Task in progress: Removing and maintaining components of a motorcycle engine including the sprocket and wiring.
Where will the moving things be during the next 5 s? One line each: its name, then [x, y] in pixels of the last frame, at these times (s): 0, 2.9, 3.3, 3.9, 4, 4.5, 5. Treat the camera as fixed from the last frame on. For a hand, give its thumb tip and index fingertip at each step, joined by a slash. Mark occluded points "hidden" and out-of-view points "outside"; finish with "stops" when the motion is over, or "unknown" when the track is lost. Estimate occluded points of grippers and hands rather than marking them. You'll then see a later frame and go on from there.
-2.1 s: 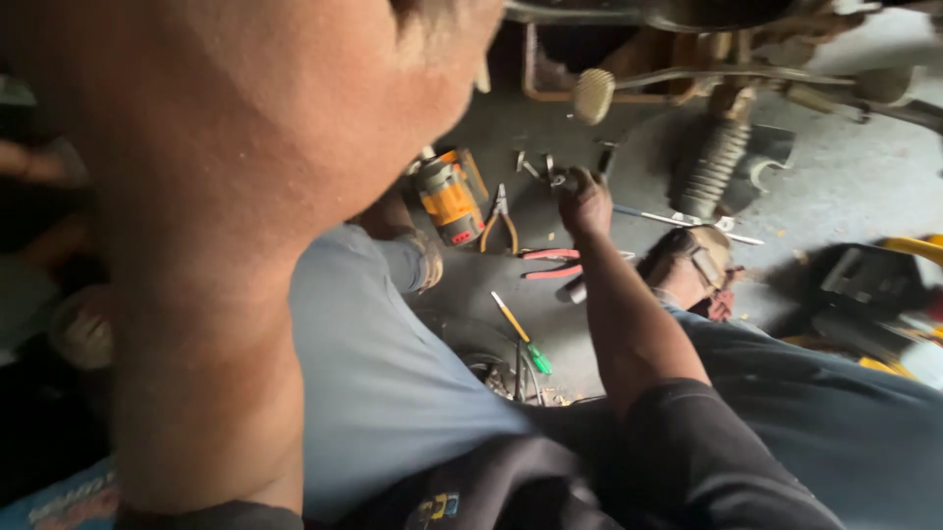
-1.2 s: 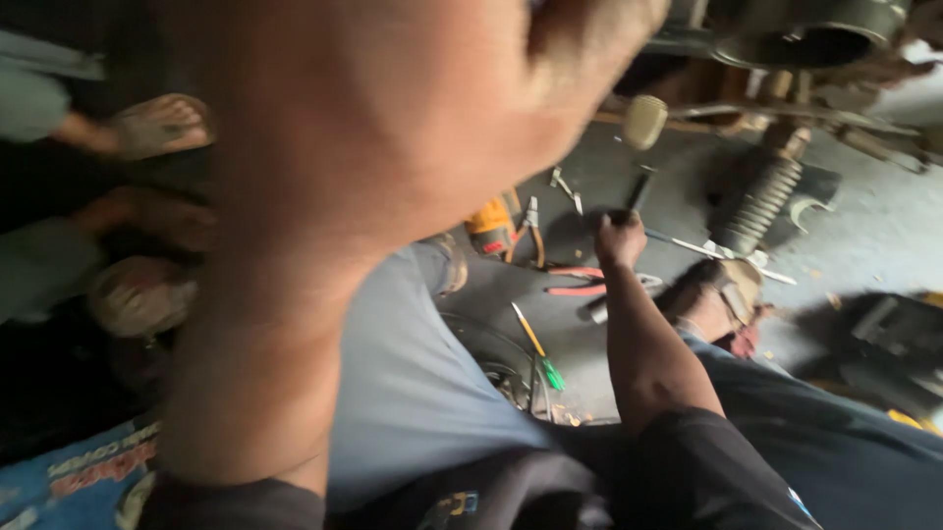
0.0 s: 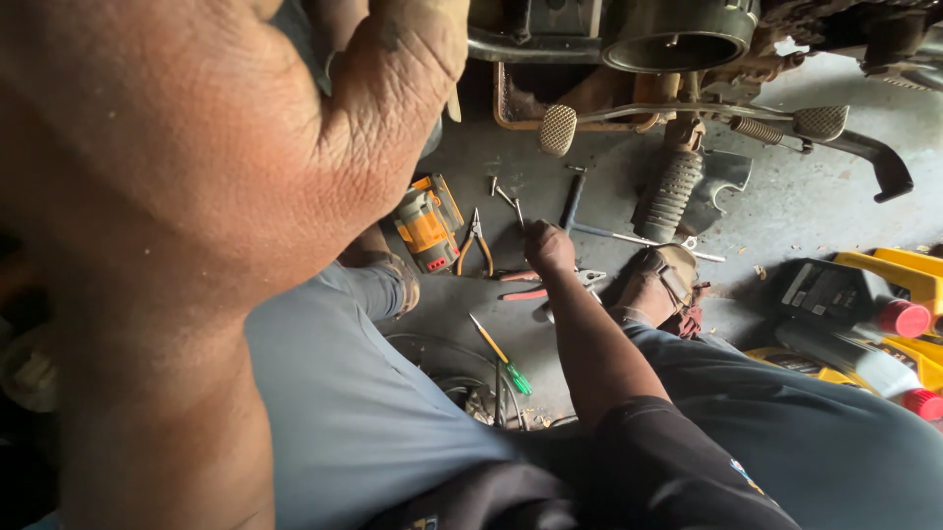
metal flywheel puller with T-handle: [548, 311] [561, 294] [580, 341] hidden hidden hidden hidden
red-handled pliers: [533, 284] [533, 284] [531, 301] [485, 301] stops
right hand: [524, 233]/[528, 232] [532, 298]/[573, 307] [557, 305]/[567, 323] [650, 303]/[648, 210] [668, 289]/[659, 192] [805, 208]/[709, 212] [672, 304]/[677, 257]

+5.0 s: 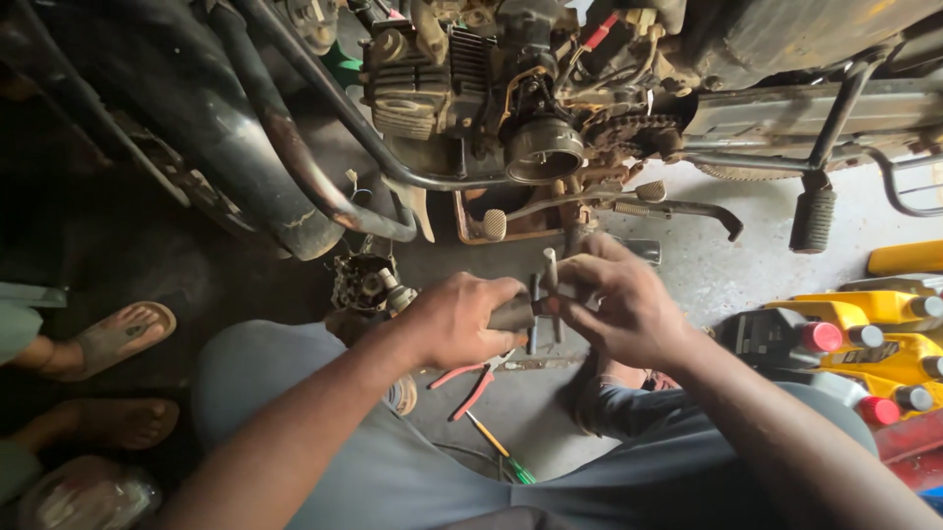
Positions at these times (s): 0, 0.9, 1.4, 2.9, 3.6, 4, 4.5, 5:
metal flywheel puller with T-handle: [520, 311] [518, 312] [490, 296] [518, 302] [516, 294] [512, 303] [531, 211] [564, 185]
left hand: [524, 339]/[521, 296] [512, 347]/[519, 300] [495, 331]/[502, 284] [505, 340]/[514, 289] [503, 330]/[509, 285] [496, 323]/[509, 277] [544, 217]/[538, 198] [589, 184]/[551, 182]
right hand: [556, 307]/[550, 282] [599, 327]/[544, 290] [581, 341]/[553, 324] [599, 288]/[565, 259] [616, 303]/[575, 269] [554, 289]/[510, 274] [547, 254]/[533, 249] [571, 229]/[558, 232]

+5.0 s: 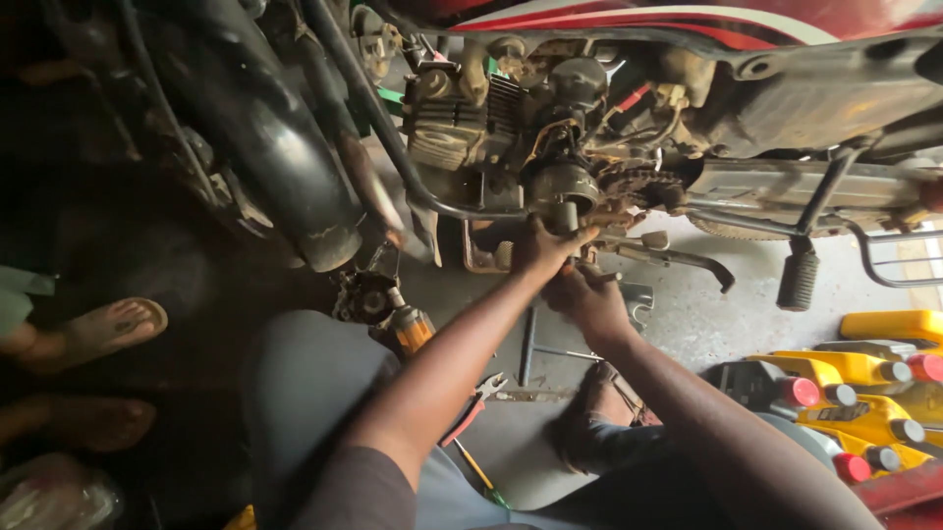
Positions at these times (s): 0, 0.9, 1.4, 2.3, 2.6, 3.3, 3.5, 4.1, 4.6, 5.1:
left hand: [587, 229]/[551, 223] [579, 222]/[579, 231] [579, 214]/[578, 217] [578, 209]/[574, 213] [578, 208]/[570, 211] [579, 208]/[568, 216] [579, 207]/[563, 210] [574, 201]/[573, 207] [579, 204]/[569, 212] [572, 208]/[568, 211]
right hand: [568, 269]/[555, 271] [563, 257]/[551, 264] [566, 249]/[553, 255] [563, 249]/[559, 257] stops

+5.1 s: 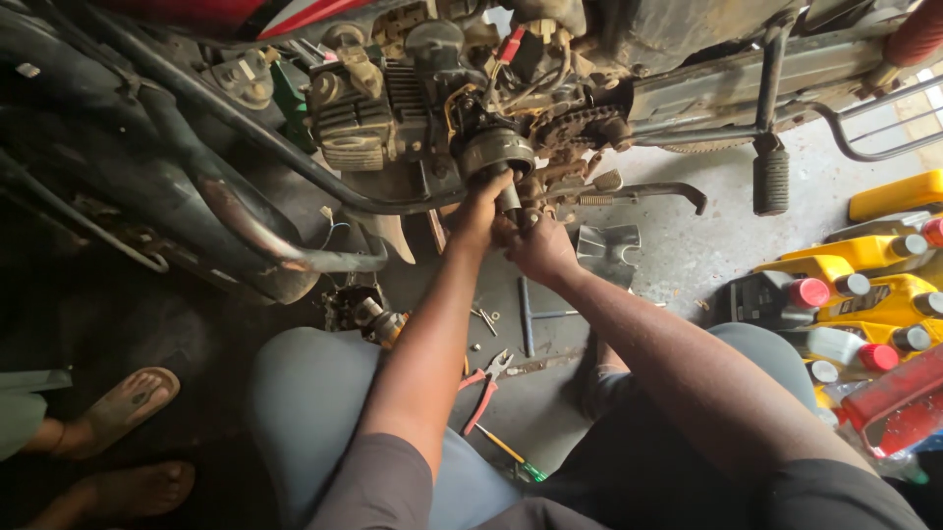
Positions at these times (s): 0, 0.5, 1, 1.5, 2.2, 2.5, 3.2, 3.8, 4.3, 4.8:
left hand: [509, 174]/[511, 177] [508, 169]/[516, 178] [513, 169]/[516, 185] [517, 168]/[517, 183] [511, 168]/[518, 178] [507, 171]/[511, 179] [517, 167]/[519, 176] [512, 177]/[514, 181] [506, 174]/[490, 182] [467, 188]/[447, 153]
right hand: [505, 223]/[513, 231] [504, 230]/[511, 228] [500, 229]/[509, 232] [500, 232]/[511, 226] [502, 233]/[511, 229] [499, 230]/[511, 229] [497, 233]/[506, 231] [496, 242]/[510, 228] [495, 237]/[500, 244] [517, 243]/[520, 228]

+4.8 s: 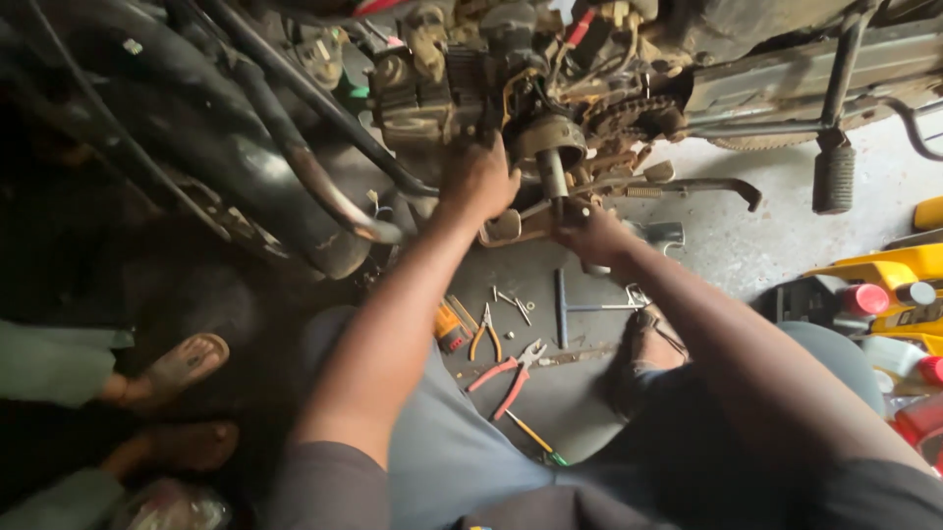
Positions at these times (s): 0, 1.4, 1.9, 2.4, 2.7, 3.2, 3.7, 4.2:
metal flywheel puller with T-handle: [556, 184] [535, 193] [533, 185] [536, 185] [535, 187] [535, 188] [534, 187] [524, 205]
left hand: [513, 168]/[496, 133] [508, 177]/[492, 169] [509, 176]/[493, 169] [510, 176]/[491, 167] [511, 177]/[491, 167] [511, 179]/[490, 168] [507, 179]/[488, 166] [510, 179]/[492, 177]
right hand: [559, 224]/[563, 210] [535, 174]/[528, 187] [535, 174]/[521, 189] [528, 184]/[531, 196] [540, 184]/[531, 194] [524, 191]/[539, 184] [544, 182]/[527, 198] [520, 215]/[517, 219]

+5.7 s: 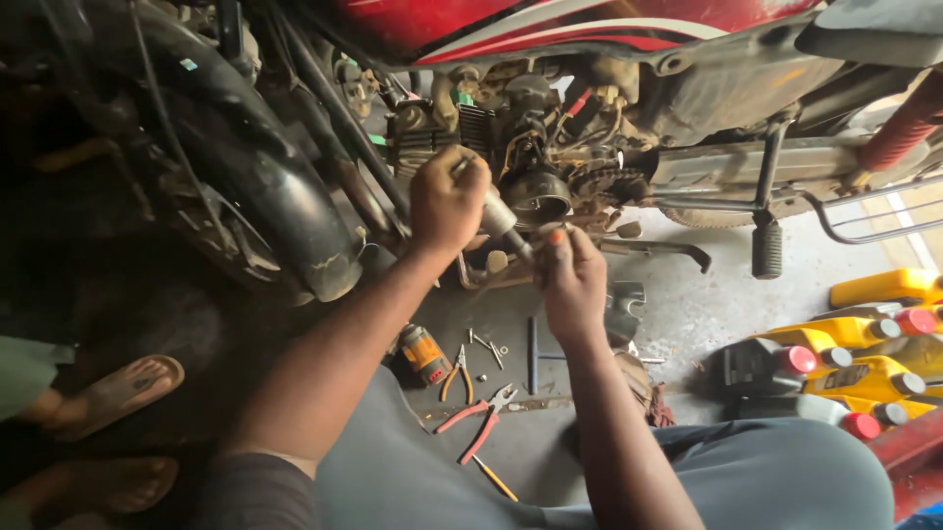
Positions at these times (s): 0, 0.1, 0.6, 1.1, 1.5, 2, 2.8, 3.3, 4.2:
metal flywheel puller with T-handle: [502, 224] [502, 224] [497, 212] [494, 211] [499, 212] [496, 218] [521, 251] [533, 241] [529, 249]
left hand: [484, 164]/[484, 171] [483, 163]/[483, 170] [474, 153]/[473, 161] [466, 146]/[470, 160] [471, 152]/[473, 162] [472, 158]/[470, 171] [522, 227]/[521, 237] [535, 230]/[534, 238] [533, 228]/[528, 234]
right hand: [564, 233]/[547, 239] [557, 235]/[541, 237] [577, 267]/[526, 270] [565, 291]/[525, 253] [578, 280]/[553, 234] [565, 275]/[522, 276] [527, 267]/[517, 259] [535, 256]/[528, 249] [533, 280]/[529, 267]

